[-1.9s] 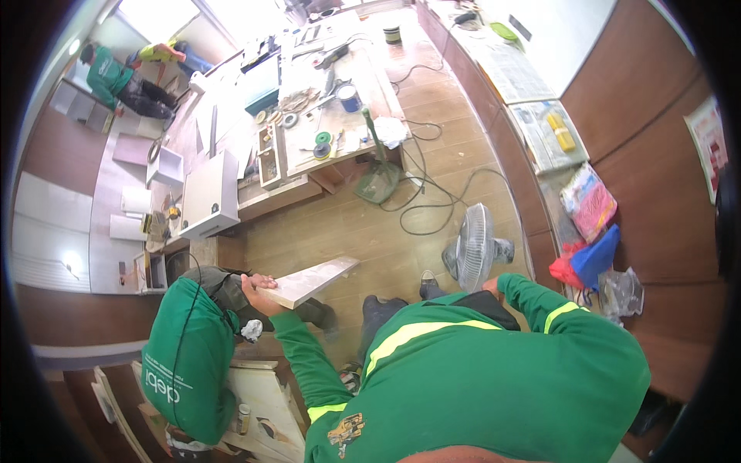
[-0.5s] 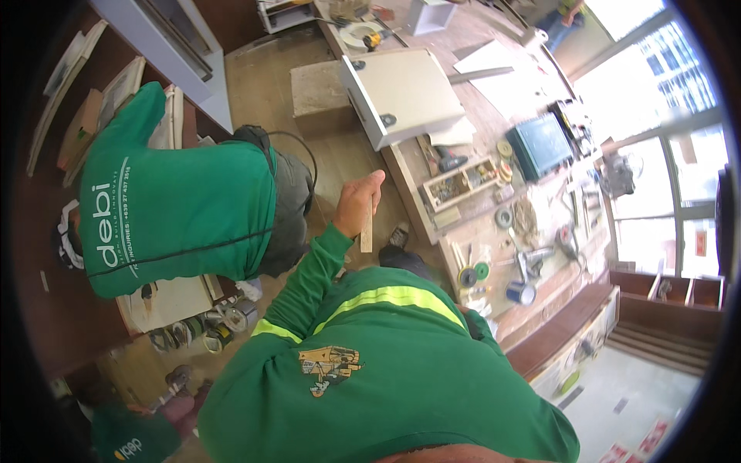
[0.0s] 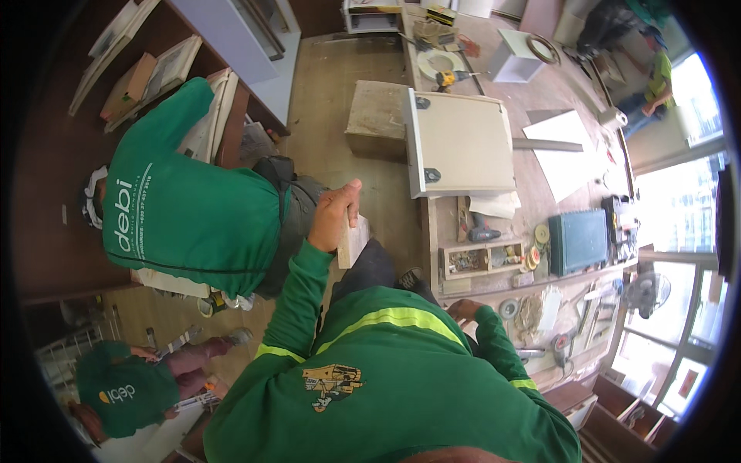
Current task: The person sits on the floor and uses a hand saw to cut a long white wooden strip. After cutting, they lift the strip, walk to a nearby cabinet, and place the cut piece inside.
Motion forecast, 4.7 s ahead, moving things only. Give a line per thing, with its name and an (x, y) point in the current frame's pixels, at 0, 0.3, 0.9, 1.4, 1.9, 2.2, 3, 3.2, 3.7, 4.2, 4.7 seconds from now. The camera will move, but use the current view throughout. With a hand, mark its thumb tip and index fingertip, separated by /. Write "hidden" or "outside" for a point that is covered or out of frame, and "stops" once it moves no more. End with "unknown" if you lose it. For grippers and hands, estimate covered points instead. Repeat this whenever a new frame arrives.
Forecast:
long white wooden strip: (352, 237) (337, 209) (303, 141) (301, 109) (278, 61) (274, 39) (255, 18) (256, 15) (260, 25) (279, 77) (257, 36)
left hand: (353, 183)/(350, 217) (344, 151)/(342, 186) (277, 102)/(296, 126) (268, 93)/(286, 102) (225, 58)/(244, 63) (226, 41)/(242, 46) (220, 13)/(231, 19) (221, 10)/(230, 16) (216, 36)/(226, 38) (229, 101)/(243, 91) (233, 61)/(251, 50)
right hand: (449, 312)/(443, 313) (451, 263)/(451, 269) (430, 175)/(446, 191) (435, 148)/(446, 160) (429, 130)/(441, 144) (421, 124)/(432, 138) (335, 87)/(347, 97) (319, 80)/(336, 84) (334, 59)/(353, 64) (339, 72)/(344, 67) (308, 50)/(297, 51)

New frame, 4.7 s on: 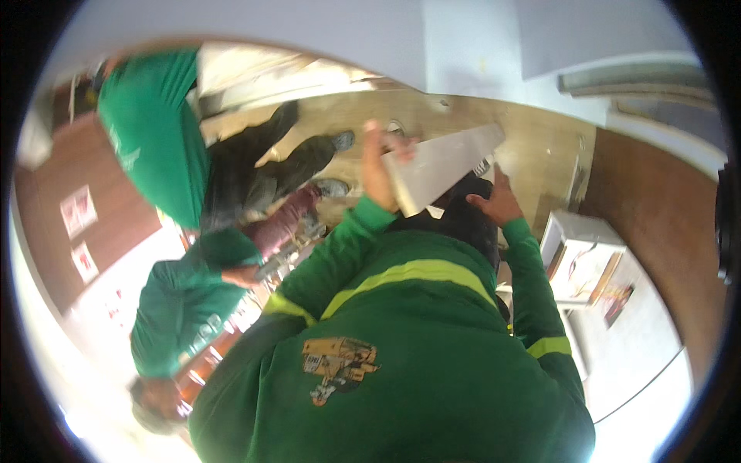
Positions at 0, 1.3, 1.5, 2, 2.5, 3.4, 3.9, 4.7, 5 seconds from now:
long white wooden strip: (443, 164) (517, 137) (525, 142) (540, 140) (543, 143) (564, 72) (575, 88) (550, 122) (533, 91)
left hand: (367, 124)/(395, 158) (301, 116)/(308, 104) (256, 116)/(264, 108) (318, 70)/(309, 51) (319, 75)/(312, 48) (318, 76)/(314, 51) (320, 76)/(311, 59) (330, 81)/(323, 64) (327, 84)/(323, 69)
right hand: (469, 198)/(496, 168) (542, 158)/(544, 142) (548, 161)/(560, 153) (580, 140)/(589, 159) (589, 153)/(614, 160) (546, 76)/(572, 75) (556, 90)/(578, 88) (591, 104)/(611, 113) (554, 63)/(579, 65)

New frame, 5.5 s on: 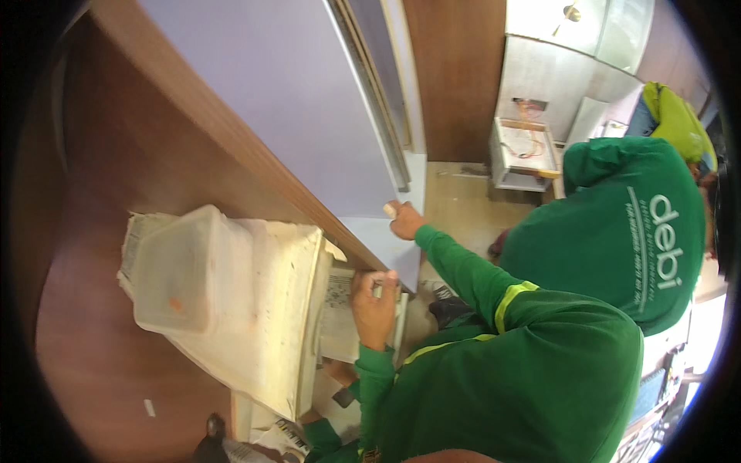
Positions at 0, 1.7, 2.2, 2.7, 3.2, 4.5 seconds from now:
long white wooden strip: (390, 212) (496, 366) (494, 380) (497, 383) (497, 384) (488, 387)
left hand: (394, 275)/(386, 281) (369, 259)/(351, 265) (358, 239)/(343, 243) (356, 241)/(349, 245) (361, 246)/(354, 264) (364, 240)/(355, 259)
right hand: (395, 222)/(389, 204) (465, 393)/(449, 378) (451, 404)/(444, 392) (457, 412)/(447, 396) (458, 408)/(446, 392) (445, 416)/(432, 400)

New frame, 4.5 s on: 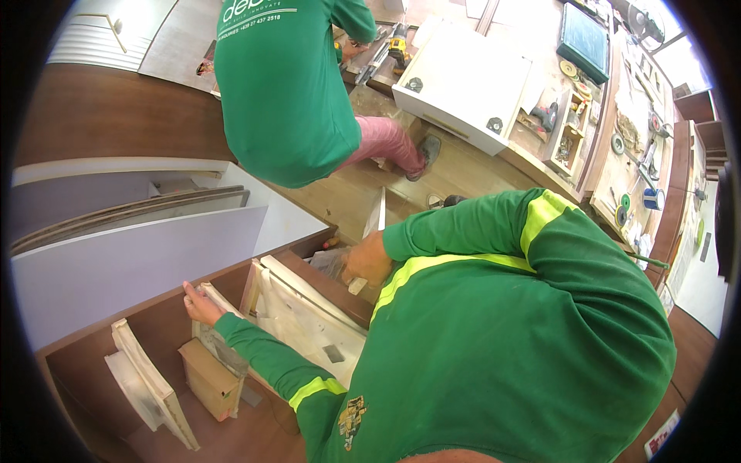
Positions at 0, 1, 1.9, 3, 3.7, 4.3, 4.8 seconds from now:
long white wooden strip: (375, 222) (367, 222) (361, 233) (357, 237) (356, 236) (367, 246) (361, 247)
left hand: (183, 283)/(199, 293) (188, 282)/(200, 289) (188, 280)/(203, 291) (187, 280)/(201, 288) (186, 280)/(200, 289) (283, 261)/(288, 263) (385, 260)/(390, 263)
right hand: (376, 284)/(354, 286) (378, 282)/(352, 280) (384, 284)/(362, 281) (381, 292)/(358, 292) (382, 293)/(358, 293) (402, 304)/(391, 310) (391, 316)/(387, 316)

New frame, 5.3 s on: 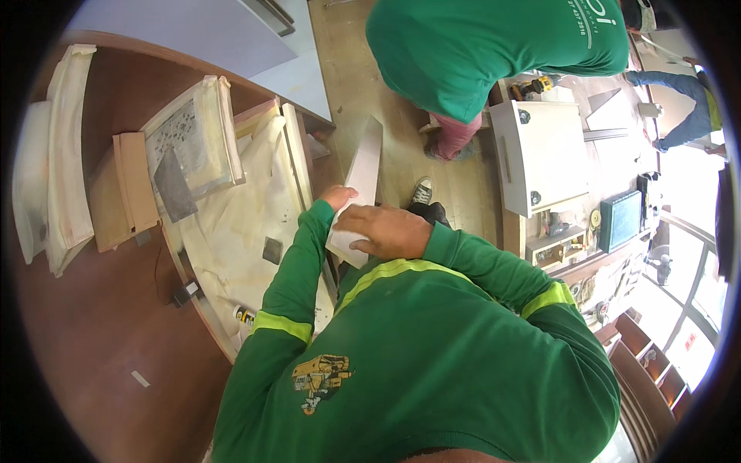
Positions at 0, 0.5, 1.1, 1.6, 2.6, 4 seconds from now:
long white wooden strip: (361, 183) (358, 145) (350, 111) (330, 82) (328, 76) (330, 95)
left hand: (355, 192)/(352, 196) (365, 159)/(357, 162) (366, 142)/(358, 142) (347, 128)/(340, 127) (341, 117)/(335, 122) (333, 121)/(334, 122)
right hand: (359, 249)/(341, 224) (370, 207)/(388, 195) (376, 183)/(377, 169) (374, 167)/(365, 152) (364, 168)/(352, 154) (364, 169)/(353, 158)

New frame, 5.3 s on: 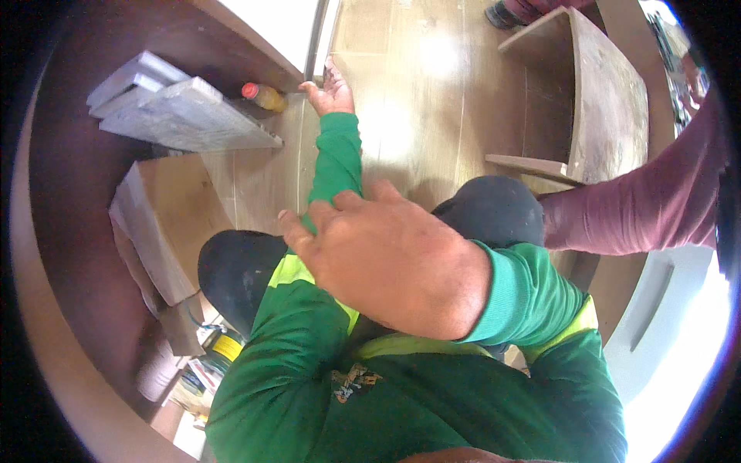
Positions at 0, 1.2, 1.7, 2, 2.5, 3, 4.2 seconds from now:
long white wooden strip: (326, 35) (348, 22) outside outside outside (335, 20) outside
left hand: (292, 86)/(326, 66) (339, 80)/(344, 72) (308, 68)/(325, 58) (322, 87)/(337, 77) (330, 63)/(336, 56) (337, 63)/(342, 54) (329, 65)/(339, 60)
right hand: (337, 260)/(312, 220) (346, 244)/(313, 206) (328, 246)/(302, 212) (342, 244)/(316, 208) (353, 258)/(326, 205) (354, 268)/(326, 204) (344, 264)/(316, 222)

